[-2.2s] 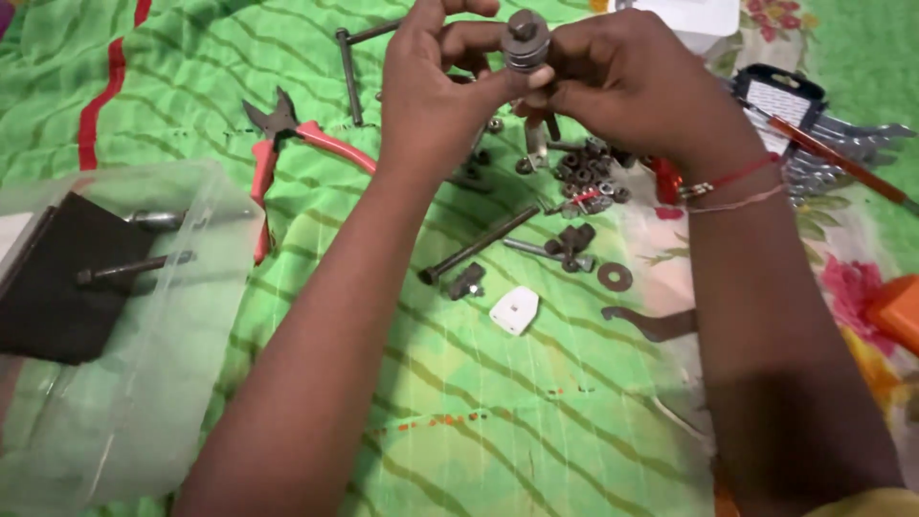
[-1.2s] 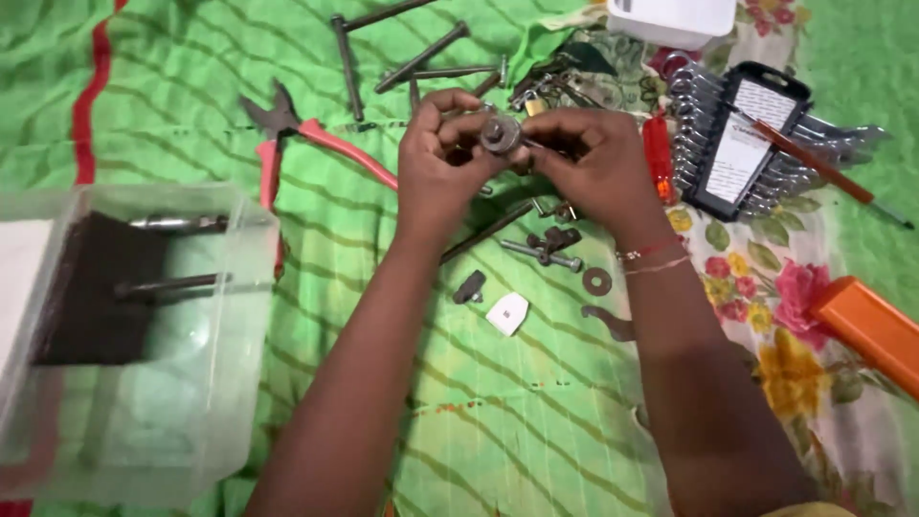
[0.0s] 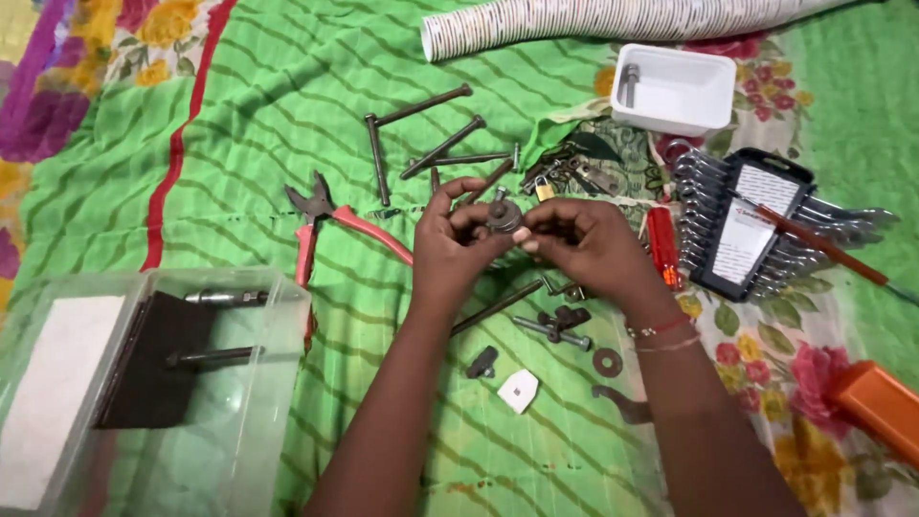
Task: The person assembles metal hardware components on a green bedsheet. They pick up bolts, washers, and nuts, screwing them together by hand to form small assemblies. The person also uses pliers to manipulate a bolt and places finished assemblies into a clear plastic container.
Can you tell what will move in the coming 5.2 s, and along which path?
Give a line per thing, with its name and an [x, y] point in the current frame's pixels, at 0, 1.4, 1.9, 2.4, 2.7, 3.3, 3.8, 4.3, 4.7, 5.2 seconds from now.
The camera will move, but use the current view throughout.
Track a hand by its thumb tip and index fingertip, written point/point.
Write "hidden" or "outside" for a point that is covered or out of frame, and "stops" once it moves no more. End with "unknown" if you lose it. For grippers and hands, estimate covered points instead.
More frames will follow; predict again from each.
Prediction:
left hand: [518, 238]/[482, 187] [499, 220]/[473, 172] [500, 213]/[471, 167] [502, 215]/[475, 170] [503, 216]/[474, 170] [503, 211]/[478, 172] [501, 209]/[492, 158] [502, 212]/[482, 156] [506, 213]/[488, 162] [496, 212]/[501, 153]
right hand: [526, 243]/[521, 229] [512, 250]/[521, 233] [513, 252]/[522, 233] [509, 256]/[520, 241] [511, 250]/[508, 243] [510, 252]/[521, 235] [528, 237]/[505, 230] [524, 242]/[509, 229] [524, 242]/[513, 228] [534, 224]/[512, 249]

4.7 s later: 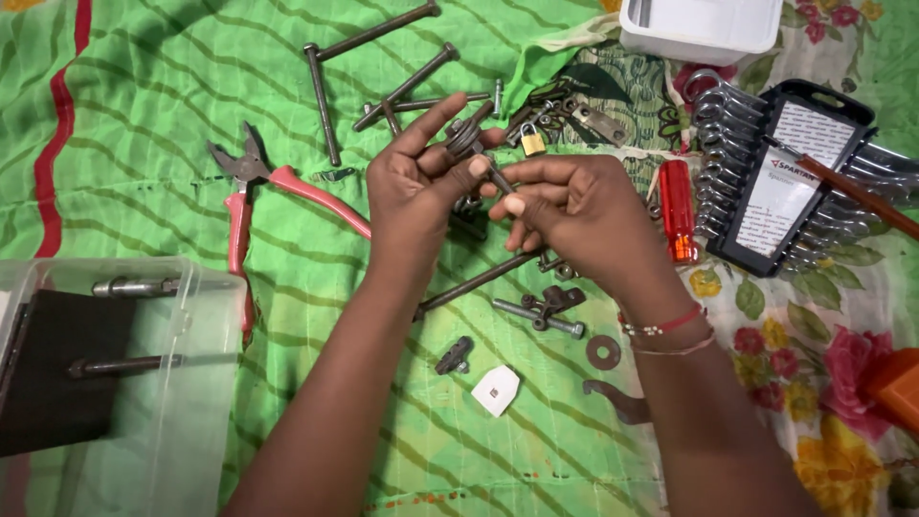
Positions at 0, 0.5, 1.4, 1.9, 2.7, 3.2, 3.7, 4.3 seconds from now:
long bolt with stacked washers: [495, 177] [490, 178] [480, 132] [77, 402] [124, 366] [7, 312] [88, 311] [85, 341]
stack of dark plates with bolt: [60, 371] [60, 371] [60, 371] [60, 371] [60, 371] [60, 371] [60, 371] [28, 481]
left hand: [486, 161]/[462, 93] [467, 166]/[476, 81] [438, 155]/[400, 77] [310, 164]/[350, 112] [346, 123]/[375, 89] [297, 177]/[340, 130] [351, 112]/[380, 87] [299, 131]/[363, 102]
right hand: [508, 198]/[496, 179] [518, 178]/[490, 212] [508, 168]/[490, 179] [133, 408]/[111, 394] [169, 366]/[140, 349] [66, 328]/[33, 308] [186, 326]/[119, 322] [137, 338]/[96, 329]

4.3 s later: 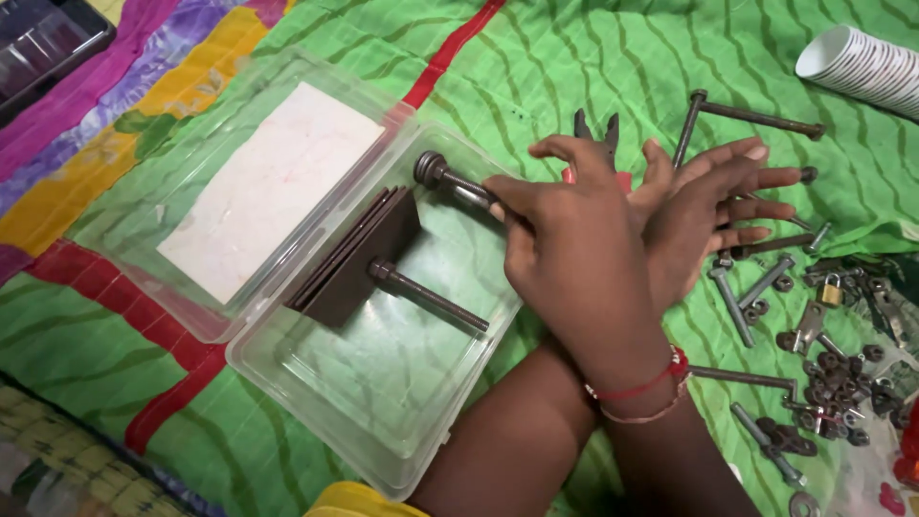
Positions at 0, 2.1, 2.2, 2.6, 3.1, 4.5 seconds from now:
long bolt with stacked washers: [464, 185] [479, 218] stops
stack of dark plates with bolt: [358, 260] [387, 237] stops
left hand: [712, 147]/[756, 158] [755, 168]/[763, 147] [766, 172]/[771, 146] [813, 240]/[829, 177] [777, 307]/[800, 269] [642, 64]/[669, 44]

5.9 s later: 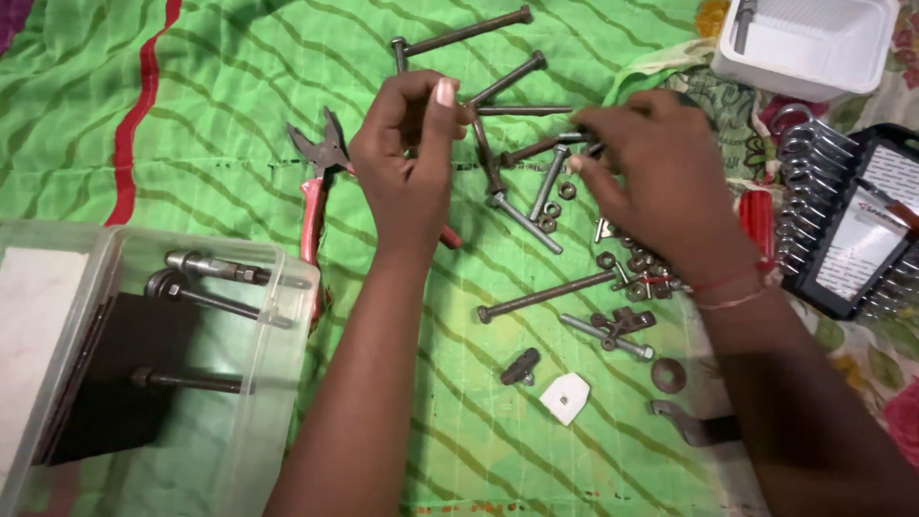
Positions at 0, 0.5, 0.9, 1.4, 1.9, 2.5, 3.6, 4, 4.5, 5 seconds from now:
small silver bolt: [573, 138] [574, 154] [545, 147] [543, 152] [556, 155] [551, 165] [536, 150] [543, 147] [545, 167] [537, 164]
flat metal plate with holes: [605, 225] [605, 225] [605, 225] [602, 219] [619, 135] [578, 163] [556, 146] [565, 138] [557, 163] [551, 183]
left hand: [451, 90]/[457, 91] [537, 136]/[533, 121] [554, 165]/[560, 115] [542, 176]/[558, 123] [549, 181]/[560, 116] [542, 181]/[560, 109] [527, 163]/[528, 97] [542, 166]/[550, 105] [543, 180]/[546, 132] [547, 168]/[552, 162]
right hand: [579, 166]/[583, 127] [588, 160]/[593, 143] [620, 143]/[611, 120] [602, 241]/[601, 195] [629, 150]/[639, 135] [607, 194]/[613, 182] [587, 185]/[588, 177] [596, 143]/[608, 136] [573, 169]/[579, 141] [585, 134]/[598, 135]

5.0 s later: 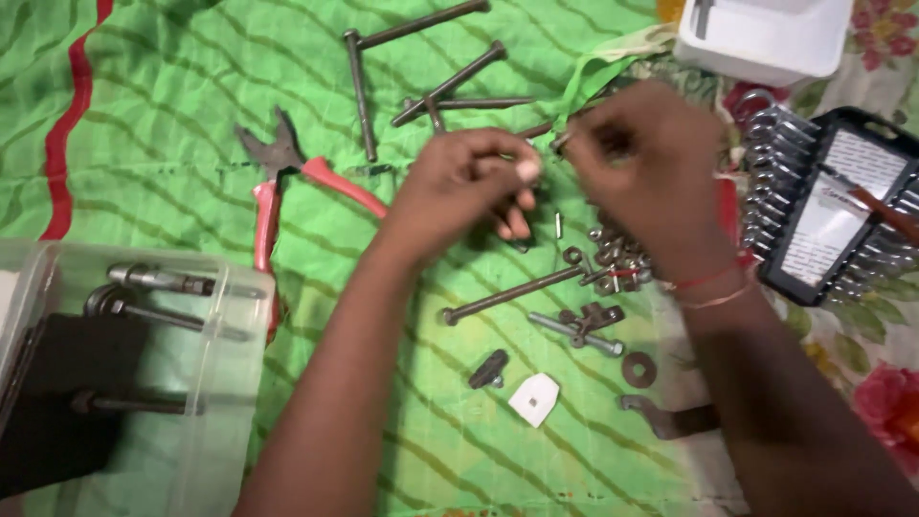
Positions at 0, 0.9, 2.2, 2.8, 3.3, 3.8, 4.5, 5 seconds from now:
red-handled pliers: [287, 172] [287, 172] [287, 172] [284, 193] [476, 140] [555, 91] [588, 84] [507, 143]
small silver bolt: [514, 161] [502, 155] [442, 75] [347, 29] [309, 12] [472, 72] [482, 77] [462, 75]
flat metal plate with holes: [523, 182] [513, 220] stops
left hand: [522, 166]/[527, 159] [492, 127]/[483, 80] [455, 115]/[466, 97] [347, 62]/[344, 42] [330, 50]/[333, 16] [472, 97]/[491, 101] [472, 103]/[477, 96] [451, 92]/[456, 89]
right hand: [558, 131]/[571, 130] [730, 27]/[722, 38] [518, 176]/[509, 155] [393, 220]/[403, 197] [582, 234]/[560, 164] [585, 222]/[572, 158] [571, 212]/[588, 187] [544, 241]/[529, 225]

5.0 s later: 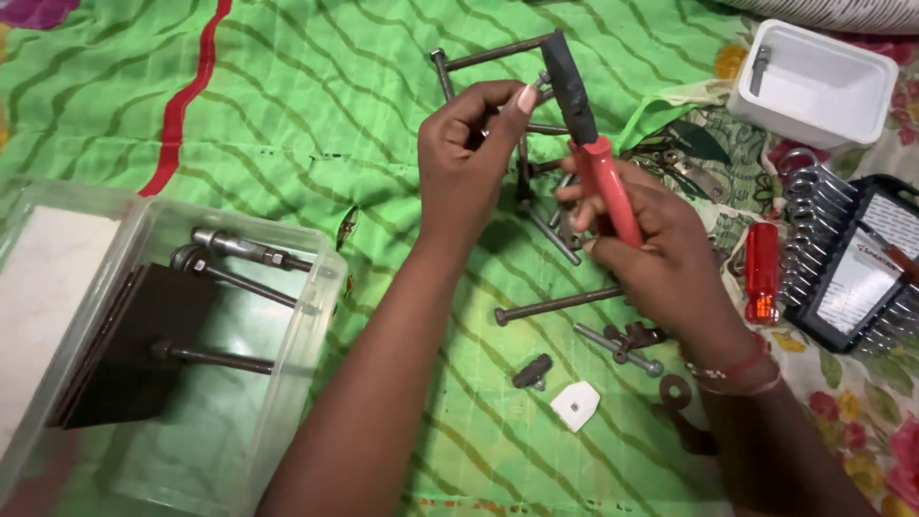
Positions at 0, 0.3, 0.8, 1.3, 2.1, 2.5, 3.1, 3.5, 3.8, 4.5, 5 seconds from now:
red-handled pliers: [589, 141] [588, 147] [582, 150] [572, 173] [590, 188] [573, 195] [557, 183] [558, 188] [558, 195] [571, 191] [619, 237]
left hand: [528, 96]/[530, 96] [528, 94]/[526, 89] [523, 95]/[522, 96] [535, 94]/[542, 127] [489, 112]/[461, 115] outside outside outside outside [132, 254]/[97, 246] [643, 207]/[603, 156]
right hand: [594, 248]/[583, 229] [608, 247]/[598, 222] [594, 232]/[591, 216] [589, 212]/[599, 205] [606, 213]/[614, 201] [595, 225]/[601, 196] [584, 218]/[593, 189] [585, 222]/[594, 193] [584, 228]/[589, 191] [576, 231]/[582, 184] [592, 228]/[604, 178]

